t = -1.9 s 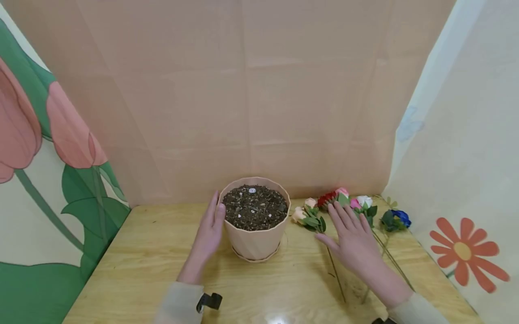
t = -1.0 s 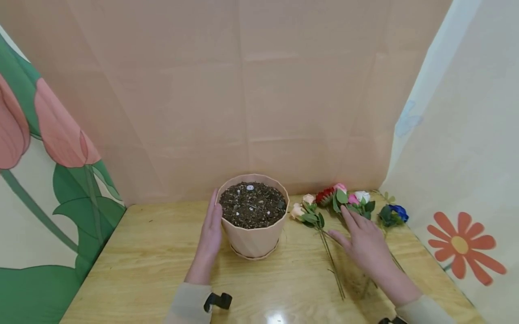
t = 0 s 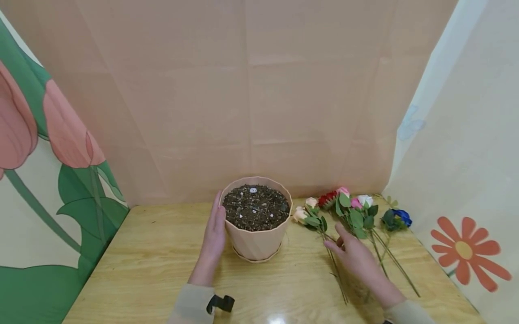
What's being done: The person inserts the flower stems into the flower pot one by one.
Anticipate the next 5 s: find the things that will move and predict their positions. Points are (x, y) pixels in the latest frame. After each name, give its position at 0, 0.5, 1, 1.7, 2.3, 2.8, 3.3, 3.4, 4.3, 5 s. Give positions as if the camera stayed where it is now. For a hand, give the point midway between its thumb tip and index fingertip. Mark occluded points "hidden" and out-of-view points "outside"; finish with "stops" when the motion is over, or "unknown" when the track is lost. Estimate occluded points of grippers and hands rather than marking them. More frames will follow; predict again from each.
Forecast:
peach rose with orange center: (319, 222) (319, 222) (319, 222) (317, 216) (320, 178) (320, 150) (306, 129) (300, 124) (257, 132) (245, 140)
right hand: (340, 233) (338, 239) (335, 244) (335, 241) (332, 213) (327, 187) (310, 166) (303, 162) (261, 163) (249, 167)

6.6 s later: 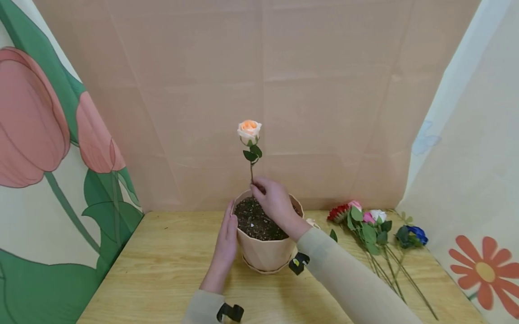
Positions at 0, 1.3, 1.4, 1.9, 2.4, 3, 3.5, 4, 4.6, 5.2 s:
right hand: (260, 188) (259, 188) (259, 187) (271, 182) (304, 182) (336, 202) (353, 223) (359, 240) (358, 251) (357, 255)

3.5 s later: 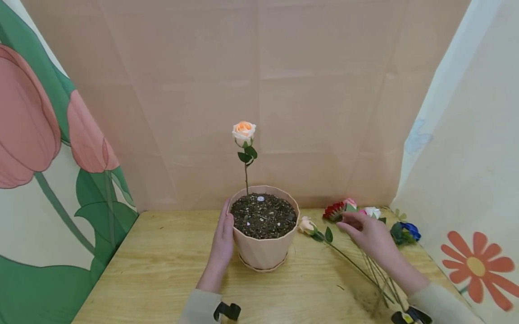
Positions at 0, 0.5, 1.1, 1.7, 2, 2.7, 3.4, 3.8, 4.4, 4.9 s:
pale peach rose: (324, 239) (324, 239) (324, 239) (326, 240) (326, 240) (325, 232) (326, 211) (324, 198) (324, 163) (311, 142)
right hand: (348, 220) (354, 237) (353, 248) (352, 252) (351, 253) (349, 247) (343, 230) (338, 216) (328, 187) (313, 166)

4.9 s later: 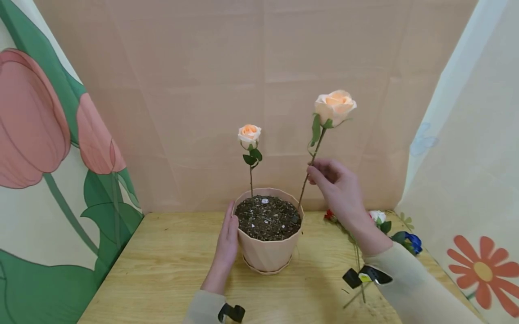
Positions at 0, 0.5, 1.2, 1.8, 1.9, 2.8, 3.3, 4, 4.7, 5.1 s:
pale peach rose: (318, 144) (293, 145) (275, 154) (269, 159) stops
right hand: (318, 168) (295, 165) (281, 171) (277, 175) (276, 175) (273, 181) (274, 183) (274, 183) (288, 178) (310, 179)

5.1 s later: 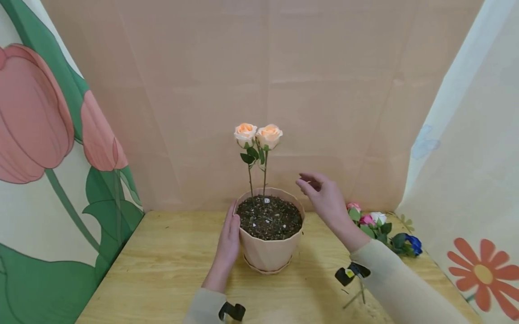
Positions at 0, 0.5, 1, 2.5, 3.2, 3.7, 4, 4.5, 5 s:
light pink rose: (354, 215) (354, 215) (354, 215) (354, 215) (356, 221) (358, 218) (361, 213) (357, 195) (350, 178)
right hand: (308, 178) (340, 189) (363, 207) (367, 247) (366, 249) (369, 247) (371, 244) (367, 230) (359, 211)

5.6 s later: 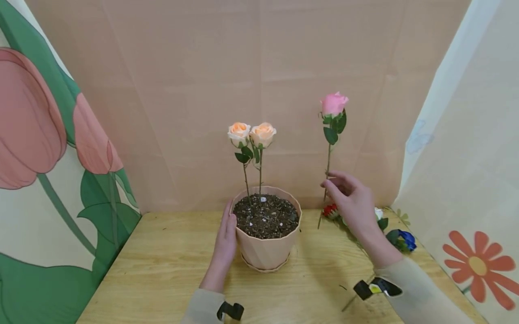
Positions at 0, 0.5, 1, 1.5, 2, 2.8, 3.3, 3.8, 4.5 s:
light pink rose: (331, 141) (308, 131) (291, 143) (284, 149) (282, 155) (280, 160) (281, 162) (278, 161) (282, 160)
right hand: (334, 178) (307, 165) (293, 174) (287, 179) (286, 184) (285, 188) (283, 190) (281, 190) (284, 186)

